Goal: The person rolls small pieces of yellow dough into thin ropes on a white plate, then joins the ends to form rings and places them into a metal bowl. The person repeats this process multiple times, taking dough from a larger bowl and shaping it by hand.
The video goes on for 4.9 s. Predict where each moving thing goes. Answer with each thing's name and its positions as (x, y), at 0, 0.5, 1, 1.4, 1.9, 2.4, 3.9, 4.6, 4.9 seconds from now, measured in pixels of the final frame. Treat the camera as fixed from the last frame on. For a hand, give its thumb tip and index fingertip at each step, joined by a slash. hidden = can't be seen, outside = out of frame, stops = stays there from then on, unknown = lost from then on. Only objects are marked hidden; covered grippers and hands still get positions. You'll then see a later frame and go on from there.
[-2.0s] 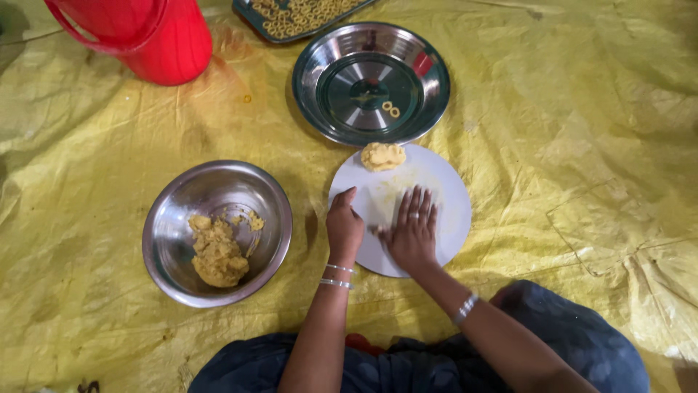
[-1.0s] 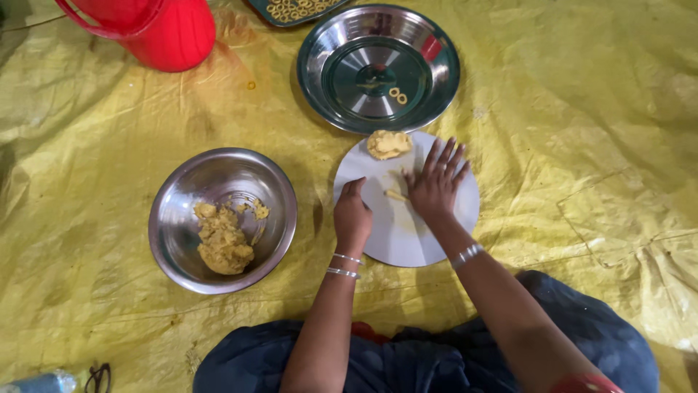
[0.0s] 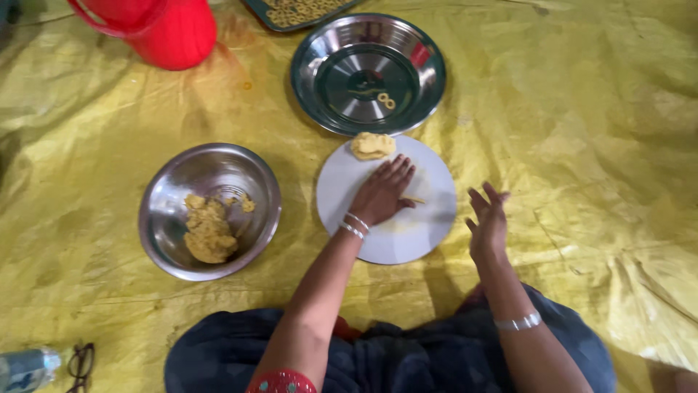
yellow dough rope: (410, 199) (406, 208) (405, 219) (402, 223) (405, 211) (409, 199) (392, 224) (386, 207) (382, 189)
left hand: (414, 207)/(410, 168) (403, 225)/(397, 186) (398, 244)/(388, 203) (397, 254)/(382, 212) (405, 248)/(386, 205) (402, 222)/(387, 185) (465, 228)/(454, 186) (462, 200)/(447, 160) (451, 188)/(435, 151)
right hand: (508, 196)/(487, 186) (517, 178)/(483, 170) (513, 175)/(476, 169) (504, 174)/(468, 171) (498, 173)/(462, 172) (497, 169)/(462, 169) (528, 169)/(498, 163) (492, 173)/(491, 164) (496, 174)/(494, 163)

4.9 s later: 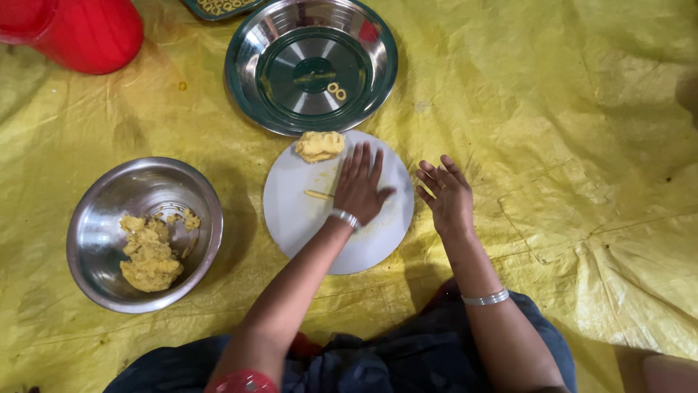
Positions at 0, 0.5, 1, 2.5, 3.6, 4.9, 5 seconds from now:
yellow dough rope: (326, 195) (330, 186) (365, 213) hidden (307, 216) (301, 211) (300, 210)
left hand: (398, 188)/(380, 149) (400, 183)/(382, 144) (370, 220)/(362, 175) (330, 238)/(326, 212) (297, 214)/(295, 213) (296, 210)/(288, 192) (298, 210)/(286, 191)
right hand: (442, 171)/(443, 158) (439, 171)/(439, 160) (439, 172)/(437, 159) (344, 182)/(372, 146) (325, 194)/(356, 158) (349, 219)/(375, 178) (341, 220)/(366, 180)

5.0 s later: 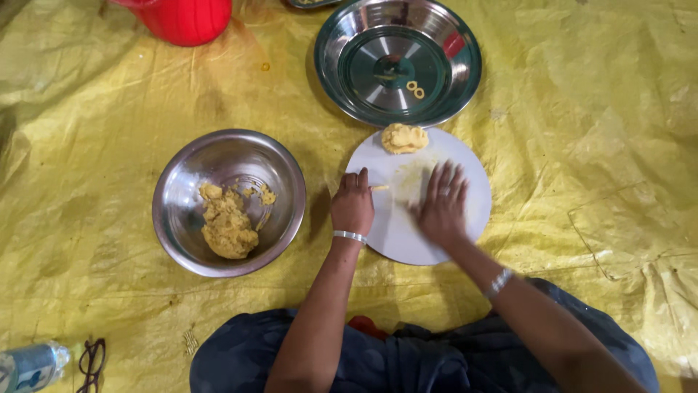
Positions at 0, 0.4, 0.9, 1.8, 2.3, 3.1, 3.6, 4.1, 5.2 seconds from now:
yellow dough rope: (378, 188) (377, 186) (376, 187) (376, 216) stops
small yellow dough ring: hidden hidden hidden (429, 200) (415, 191) (421, 216) (422, 224) (420, 216) (407, 93)
left hand: (372, 188)/(363, 169) (370, 185)/(362, 167) (366, 183)/(361, 166) (416, 197)/(424, 205) (410, 191)/(413, 187) (418, 208)/(394, 176) (423, 216)/(417, 187) (422, 213)/(421, 201) (414, 209)/(417, 218)
right hand: (408, 204)/(439, 168) (395, 216)/(425, 179) (418, 167)/(452, 138) (437, 201)/(439, 192) (432, 207)/(431, 199) (434, 208)/(428, 199) (431, 217)/(427, 210) (444, 202)/(441, 195) (442, 200)/(441, 190)

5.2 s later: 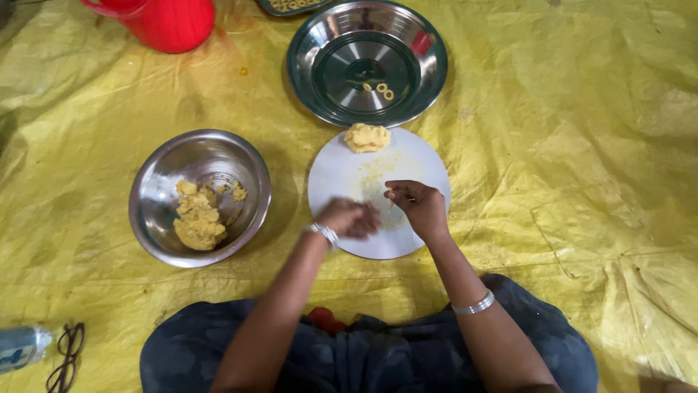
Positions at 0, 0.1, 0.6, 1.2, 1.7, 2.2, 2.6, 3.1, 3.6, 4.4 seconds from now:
yellow dough rope: (332, 211) (332, 211) (332, 211) (332, 211) (332, 211) (332, 211) (332, 211) (362, 202) (365, 208) (371, 174)
small yellow dough ring: (390, 200) (384, 204) (384, 192) (384, 193) (381, 201) (382, 205) (395, 199) (359, 97) stops
left hand: (369, 204)/(374, 213) (378, 211)/(387, 225) (375, 188)/(379, 188) (377, 193)/(381, 191) (378, 197)/(376, 180) (377, 194)/(377, 186) (342, 181)/(338, 172) (355, 198)/(357, 197) (342, 174)/(347, 166) (339, 187)/(340, 187)
right hand: (391, 195)/(391, 185) (391, 193)/(390, 182) (394, 189)/(394, 181) (387, 196)/(388, 179) (385, 195)/(385, 183) (385, 203)/(384, 192) (408, 200)/(403, 195) (411, 136)/(411, 127) (355, 234)/(379, 197) (372, 170)/(407, 142)

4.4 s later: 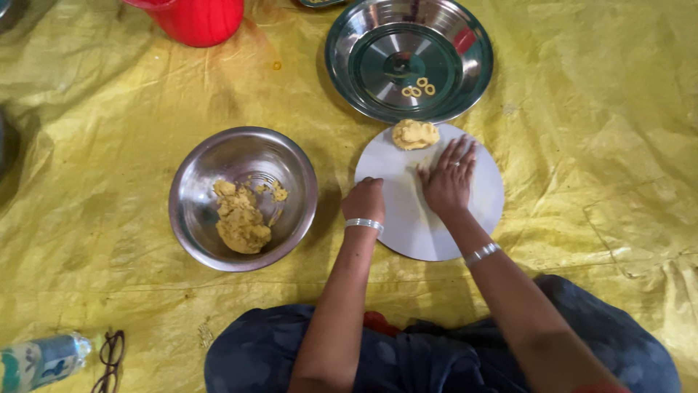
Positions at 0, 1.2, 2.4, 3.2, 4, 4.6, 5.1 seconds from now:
yellow dough rope: (417, 171) (429, 192) (436, 164) (432, 177) (423, 212) (454, 197) (448, 203)
left hand: (377, 184)/(377, 185) (373, 184)/(380, 176) (373, 188)/(379, 177) (374, 183)/(379, 178) (391, 196)/(392, 198) (386, 205)/(364, 170) (377, 200)/(362, 165)
right hand: (414, 167)/(451, 137) (438, 153)/(461, 137) (430, 160)/(462, 129) (429, 162)/(458, 129) (449, 224)/(447, 221) (409, 243)/(423, 198) (403, 249)/(420, 206)

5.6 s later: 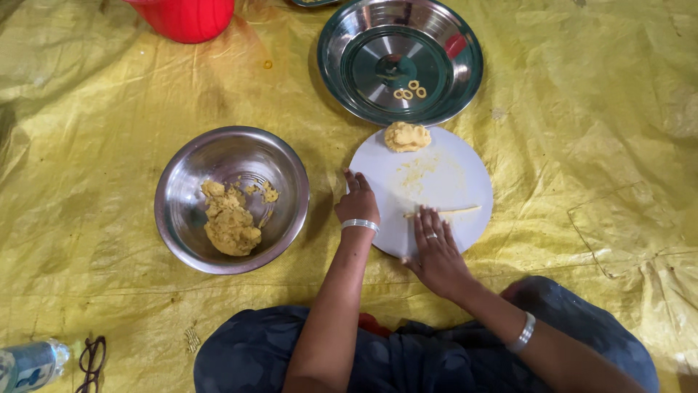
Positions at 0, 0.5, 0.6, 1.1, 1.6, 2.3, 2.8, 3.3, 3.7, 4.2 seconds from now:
yellow dough rope: (443, 211) (444, 205) (441, 212) (441, 205) (434, 195) (432, 205) (429, 190) (429, 190) (429, 203) (429, 199)
left hand: (365, 203)/(353, 171) (371, 213)/(356, 176) (362, 203)/(355, 174) (365, 207)/(355, 173) (371, 215)/(355, 175) (374, 216)/(356, 174) (373, 216)/(357, 174) (369, 214)/(356, 175) (368, 202)/(358, 176) (426, 225)/(406, 191)
right hand: (401, 261)/(417, 214) (394, 241)/(409, 201) (405, 256)/(422, 213) (404, 239)/(425, 199) (403, 208)/(430, 175) (421, 223)/(445, 187) (427, 202)/(451, 168) (434, 204)/(456, 168) (451, 235)/(473, 196) (440, 231)/(452, 189)

